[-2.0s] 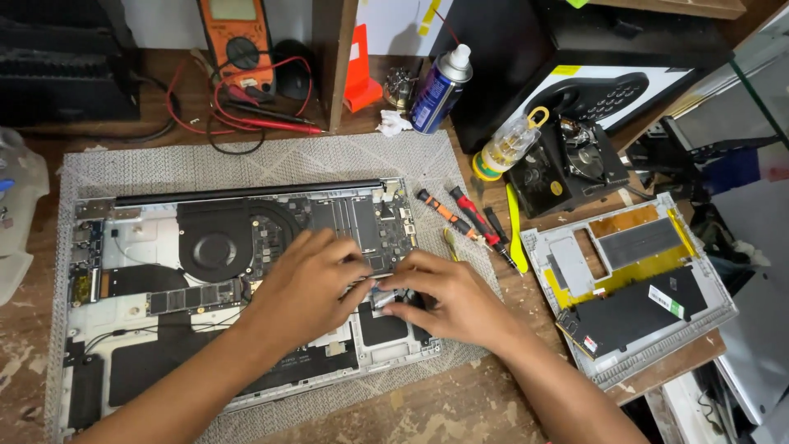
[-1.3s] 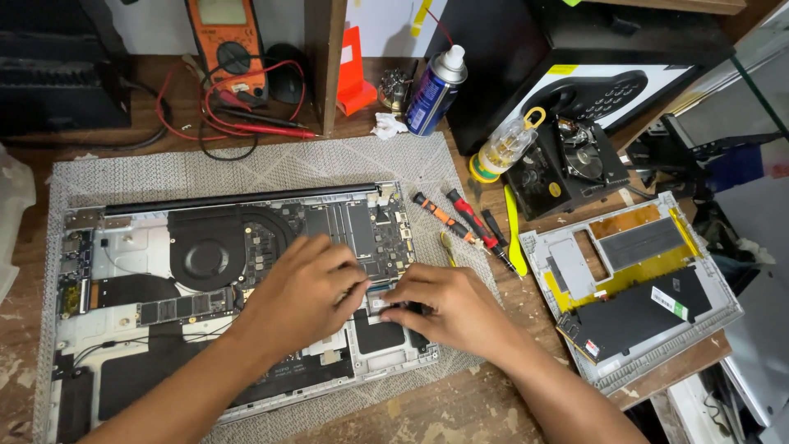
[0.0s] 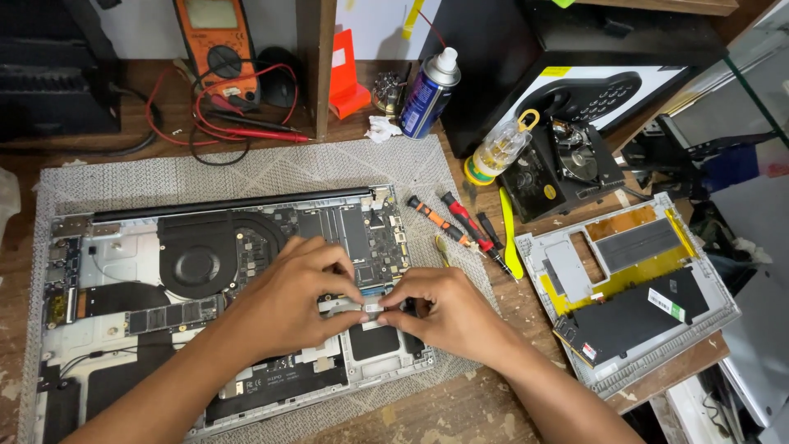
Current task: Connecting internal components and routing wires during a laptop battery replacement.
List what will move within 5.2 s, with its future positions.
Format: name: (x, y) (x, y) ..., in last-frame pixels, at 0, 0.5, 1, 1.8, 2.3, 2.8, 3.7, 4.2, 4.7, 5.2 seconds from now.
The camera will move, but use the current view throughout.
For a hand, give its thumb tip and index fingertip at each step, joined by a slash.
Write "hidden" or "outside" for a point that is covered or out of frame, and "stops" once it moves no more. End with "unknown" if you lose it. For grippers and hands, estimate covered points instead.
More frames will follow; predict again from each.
yellow and red toothbrush: (444, 253) (444, 253) (444, 253) (444, 253) (444, 253) (444, 253) (444, 253) (444, 253) (472, 311) (430, 278)
left hand: (355, 320)/(356, 311) (366, 328)/(363, 311) (359, 304)/(358, 298) (354, 299)/(350, 300) (361, 302)/(360, 292) (360, 301)/(361, 291) (362, 302)/(369, 292) (351, 309)/(354, 304) (335, 288)/(366, 257) (333, 283)/(365, 248)
right hand: (385, 319)/(382, 309) (384, 323)/(375, 307) (383, 316)/(378, 303) (388, 290)/(380, 291) (388, 287)/(383, 290) (386, 290)/(382, 290) (388, 291)/(383, 292) (403, 290)/(388, 301) (446, 283)/(457, 282) (404, 286)/(398, 287)

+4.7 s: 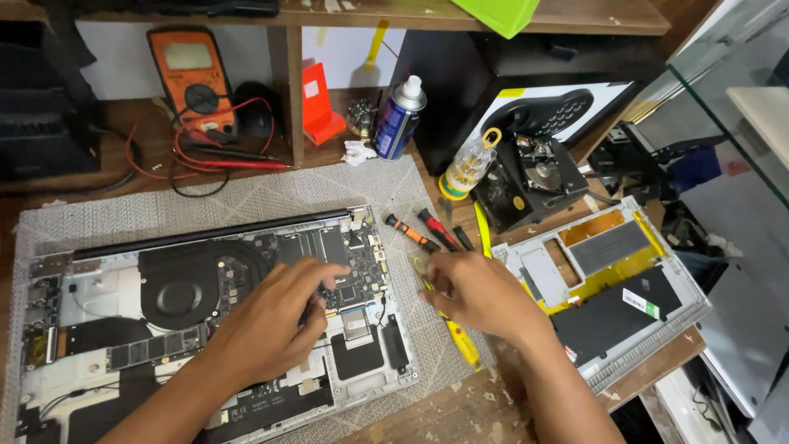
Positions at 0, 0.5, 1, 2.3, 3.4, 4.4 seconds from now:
yellow and red toothbrush: (451, 322) (407, 292) (399, 295) (408, 295) (415, 286) (413, 287)
left hand: (316, 309)/(346, 277) (314, 304)/(343, 267) (309, 309)/(343, 267) (309, 310)/(345, 278) (308, 292)/(334, 271) (243, 352)/(258, 341)
right hand: (425, 297)/(436, 295) (383, 302)/(378, 304) (364, 315)/(368, 320) (373, 310)/(370, 313) (387, 292)/(384, 288) (279, 336)/(269, 327)

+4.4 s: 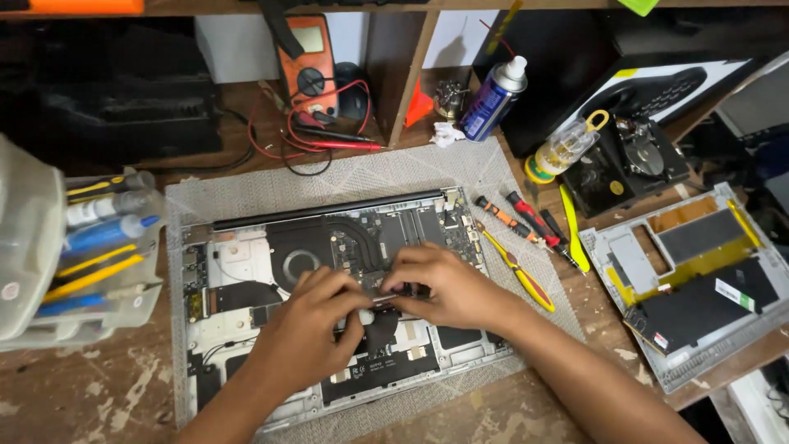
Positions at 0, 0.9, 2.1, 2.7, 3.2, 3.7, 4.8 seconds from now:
left hand: (359, 318)/(372, 309) (373, 327)/(380, 309) (384, 320)/(362, 326) (380, 323)/(363, 333) (366, 313)/(364, 306) stops
right hand: (392, 305)/(384, 297) (391, 301)/(386, 296) (396, 305)/(383, 296) (394, 323)/(392, 321) (390, 327)/(391, 325) (391, 321)/(400, 328) (390, 324)/(401, 329)

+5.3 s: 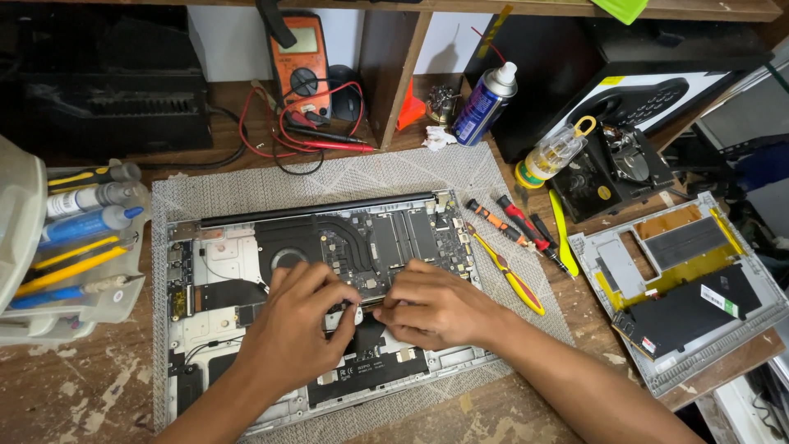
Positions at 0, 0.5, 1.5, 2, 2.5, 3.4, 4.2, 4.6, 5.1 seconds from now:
left hand: (354, 314)/(356, 304) (356, 313)/(356, 306) (361, 318)/(353, 306) (360, 316)/(354, 301) (360, 316)/(364, 298) (345, 310)/(361, 298) (343, 312)/(364, 297) (341, 321)/(358, 308) (348, 319)/(374, 297)
right hand: (377, 323)/(393, 332) (378, 322)/(387, 328) (380, 323)/(387, 327) (383, 302)/(381, 301) (381, 306)/(379, 299) (382, 306)/(382, 299) (382, 313)/(390, 309) (390, 314)/(393, 311) (480, 264)/(481, 255)

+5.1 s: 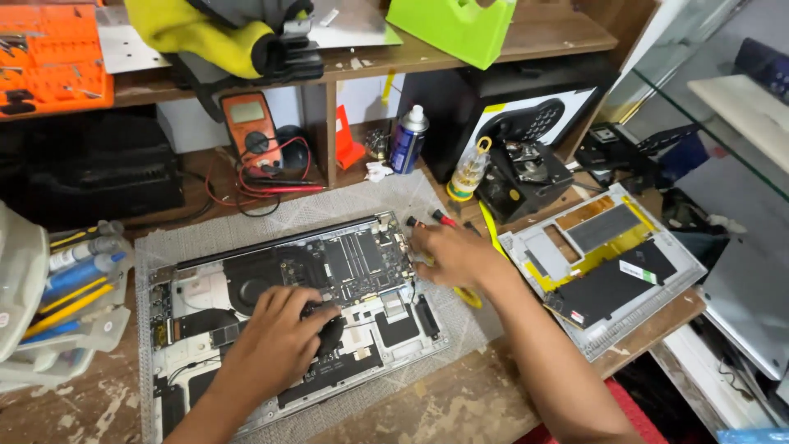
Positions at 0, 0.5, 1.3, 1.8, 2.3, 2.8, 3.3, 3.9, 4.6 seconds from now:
yellow and red toothbrush: (446, 277) (443, 284) (368, 289) (367, 294) (363, 294) (367, 290) (367, 291) (359, 295) (360, 298)
left hand: (314, 333)/(335, 311) (316, 335)/(339, 312) (305, 324)/(319, 307) (304, 324)/(319, 305) (302, 327)/(320, 303) (302, 326)/(320, 307) (304, 325)/(320, 309) (304, 325)/(319, 314) (300, 331)/(324, 301)
right hand: (420, 270)/(421, 262) (421, 283)/(415, 247) (359, 306)/(331, 287) (344, 305)/(341, 309) (343, 307)/(335, 310) (349, 302)/(343, 306) (347, 309)/(339, 311) (333, 313)/(328, 314) (333, 315)/(328, 318)

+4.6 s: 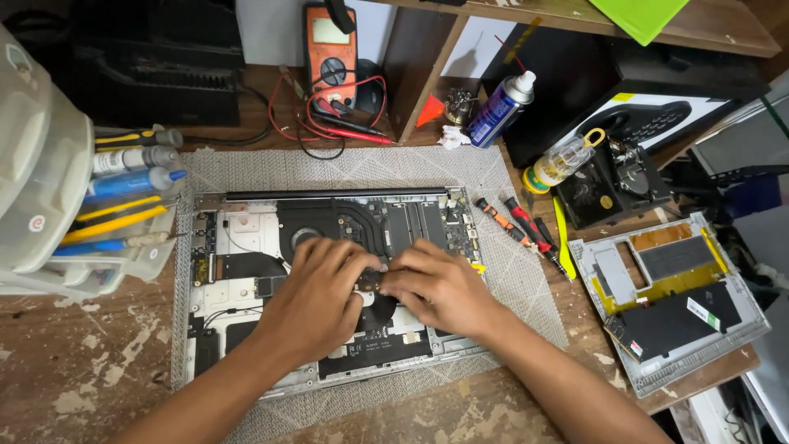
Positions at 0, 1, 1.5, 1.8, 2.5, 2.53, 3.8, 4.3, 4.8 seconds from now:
yellow and red toothbrush: (425, 276) (433, 271) (436, 273) (441, 272) (437, 319) (434, 324) (430, 273) (441, 269) (437, 267)
right hand: (389, 286)/(384, 289) (403, 288)/(399, 284) (397, 288)/(395, 288) (410, 289)/(407, 286) (410, 291)/(412, 301) (411, 293)/(411, 302) (418, 268)/(402, 288) (416, 275)/(413, 281) (413, 274)/(411, 282)

